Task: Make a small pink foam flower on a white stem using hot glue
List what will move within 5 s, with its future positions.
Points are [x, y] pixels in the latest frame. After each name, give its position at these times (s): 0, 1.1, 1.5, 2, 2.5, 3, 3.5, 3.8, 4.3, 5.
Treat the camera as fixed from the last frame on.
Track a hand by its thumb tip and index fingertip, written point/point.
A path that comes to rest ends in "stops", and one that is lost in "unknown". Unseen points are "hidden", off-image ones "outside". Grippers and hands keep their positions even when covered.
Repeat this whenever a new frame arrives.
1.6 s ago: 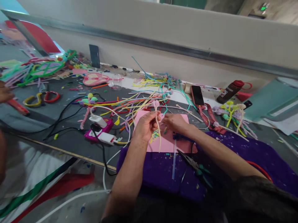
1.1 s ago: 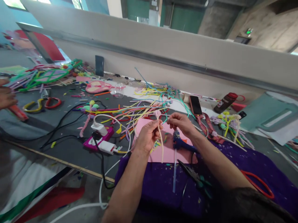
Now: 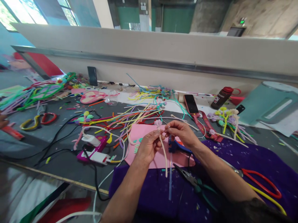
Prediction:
pink flower on white stem: [162, 141] [162, 146] [162, 145] [162, 145] [160, 147] [160, 151] [160, 154] [160, 155] [160, 155] [158, 149]
left hand: [160, 132]/[163, 132] [164, 133]/[165, 139] [164, 133]/[166, 138] [164, 134]/[165, 138] [164, 136]/[164, 138] [168, 141]/[171, 147] [170, 146]/[172, 152] [170, 147]/[171, 152] [170, 147]/[172, 152] [165, 138]/[168, 141]
right hand: [168, 129]/[167, 129] [168, 132]/[167, 136] [167, 130]/[166, 134] [166, 130]/[167, 136] [168, 134]/[168, 136] [177, 132]/[176, 134] [175, 138]/[175, 140] [175, 139]/[174, 141] [175, 140]/[174, 141] [182, 121]/[177, 119]

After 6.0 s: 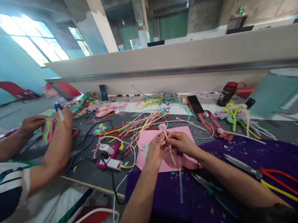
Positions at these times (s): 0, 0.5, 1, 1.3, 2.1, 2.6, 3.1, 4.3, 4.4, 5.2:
pink flower on white stem: [167, 139] [164, 138] [167, 140] [167, 142] [166, 137] [165, 139] [142, 144] [133, 145] [133, 146] [144, 145]
left hand: [165, 135]/[169, 133] [165, 136]/[164, 135] [169, 139]/[168, 137] [167, 139]/[169, 137] [166, 137]/[168, 134] [162, 135]/[163, 135] [140, 133]/[143, 134] [131, 135]/[135, 135] [131, 134]/[135, 135] [144, 134]/[148, 136]
right hand: [166, 140]/[169, 145] [169, 140]/[170, 142] [175, 134]/[173, 132] [174, 136]/[172, 133] [170, 139]/[168, 140] [169, 145]/[171, 149] [171, 147]/[169, 148] [161, 147]/[161, 147] [161, 147]/[161, 147] unknown

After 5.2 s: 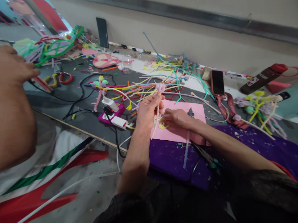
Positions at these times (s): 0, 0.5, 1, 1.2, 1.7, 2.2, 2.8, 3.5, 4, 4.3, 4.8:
pink flower on white stem: [158, 108] [161, 110] [173, 116] [175, 116] [177, 119] [176, 117] [177, 118] [179, 121] [178, 121] [177, 120] [172, 123]
small pink petal: hidden [171, 110] [182, 107] [183, 106] [182, 109] hidden hidden hidden hidden hidden hidden
left hand: [162, 96]/[164, 100] [167, 98]/[169, 102] [178, 104]/[179, 106] [179, 104]/[179, 106] [181, 106]/[180, 110] [179, 105]/[178, 110] [181, 106]/[179, 112] [183, 109]/[182, 115] [183, 109]/[183, 114] [181, 107]/[180, 114] [183, 109]/[180, 114]

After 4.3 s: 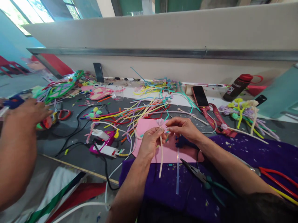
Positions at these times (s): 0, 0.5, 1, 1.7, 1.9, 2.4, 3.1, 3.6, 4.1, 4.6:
pink flower on white stem: [161, 142] [158, 146] [160, 143] [166, 137] [163, 139] [164, 138] [158, 135] [159, 136] [157, 131] [165, 140]
blue hot glue gun: [182, 142] [182, 142] [182, 142] [182, 142] [182, 142] [182, 142] [182, 142] [187, 134] [190, 137] [187, 135]
left hand: [164, 129]/[164, 135] [165, 130]/[165, 135] [165, 129]/[164, 134] [164, 129]/[166, 131] [163, 129]/[164, 131] [163, 130]/[165, 131] [159, 128]/[159, 127] [158, 127]/[158, 128] [160, 128]/[160, 131] [166, 131]/[167, 134]
right hand: [170, 129]/[167, 126] [174, 127]/[173, 126] [168, 132]/[167, 133] [170, 131]/[168, 132] [170, 130]/[169, 132] [167, 132]/[166, 134] [183, 133]/[182, 130] [191, 140]/[187, 135] [189, 151]/[186, 141] [189, 148]/[181, 148]

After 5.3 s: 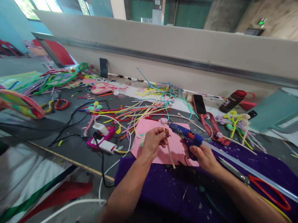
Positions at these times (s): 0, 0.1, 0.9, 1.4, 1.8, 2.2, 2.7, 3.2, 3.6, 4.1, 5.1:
pink flower on white stem: [167, 140] [166, 140] [166, 140] [166, 140] [166, 140] [163, 139] [172, 146] [169, 149] [170, 155] [169, 156] [168, 152]
blue hot glue gun: [189, 136] [188, 136] [186, 137] [185, 138] [185, 138] [182, 140] [184, 143] stops
left hand: [168, 133]/[169, 134] [168, 132]/[169, 134] [169, 132]/[168, 134] [169, 133]/[168, 135] [169, 133]/[168, 134] [164, 129]/[163, 132] [175, 137]/[175, 138] [177, 138]/[175, 143] [180, 146]/[180, 149] [179, 147]/[179, 151] [179, 142]/[180, 147]
right hand: [190, 146]/[181, 145] [190, 146]/[181, 145] [189, 148]/[182, 148] [188, 149]/[184, 150] [188, 150]/[185, 151] [186, 146]/[184, 138] [180, 146]/[178, 141] [189, 137]/[187, 137] [188, 139]/[185, 139] [188, 140]/[184, 141] [188, 140]/[183, 139]

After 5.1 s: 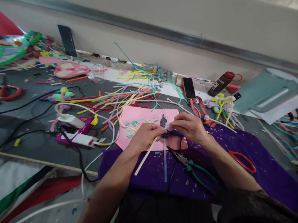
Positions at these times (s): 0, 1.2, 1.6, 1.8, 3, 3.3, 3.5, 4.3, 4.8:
pink flower on white stem: [155, 141] [155, 143] [155, 140] [155, 134] [164, 134] [163, 133] [141, 126] [131, 124] [143, 129]
left hand: [166, 130]/[167, 134] [167, 133]/[168, 138] [165, 128]/[167, 132] [159, 122]/[162, 124] [164, 125]/[165, 125] [161, 123]/[161, 124] [144, 115]/[146, 115] [132, 113]/[137, 113] [145, 119]/[149, 119]
right hand: [175, 127]/[170, 126] [172, 138]/[167, 127] [177, 130]/[175, 114] [177, 121]/[173, 118] [164, 131]/[165, 137] [165, 131]/[166, 137] [171, 131]/[169, 132] [158, 118]/[155, 118] [153, 114]/[150, 115]

